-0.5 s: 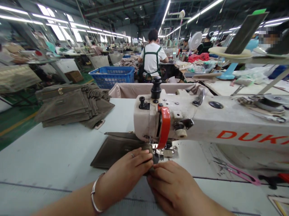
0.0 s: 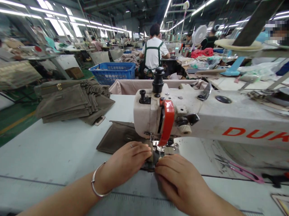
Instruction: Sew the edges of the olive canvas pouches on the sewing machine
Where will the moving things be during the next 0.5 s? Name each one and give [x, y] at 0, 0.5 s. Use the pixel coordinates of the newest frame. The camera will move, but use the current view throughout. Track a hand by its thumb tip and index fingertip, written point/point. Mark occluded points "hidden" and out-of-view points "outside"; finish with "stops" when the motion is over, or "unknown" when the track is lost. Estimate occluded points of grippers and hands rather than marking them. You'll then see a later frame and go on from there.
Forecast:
left hand: [147, 161]/[154, 155] [148, 161]/[152, 164]
right hand: [161, 176]/[156, 178] [162, 174]/[152, 169]

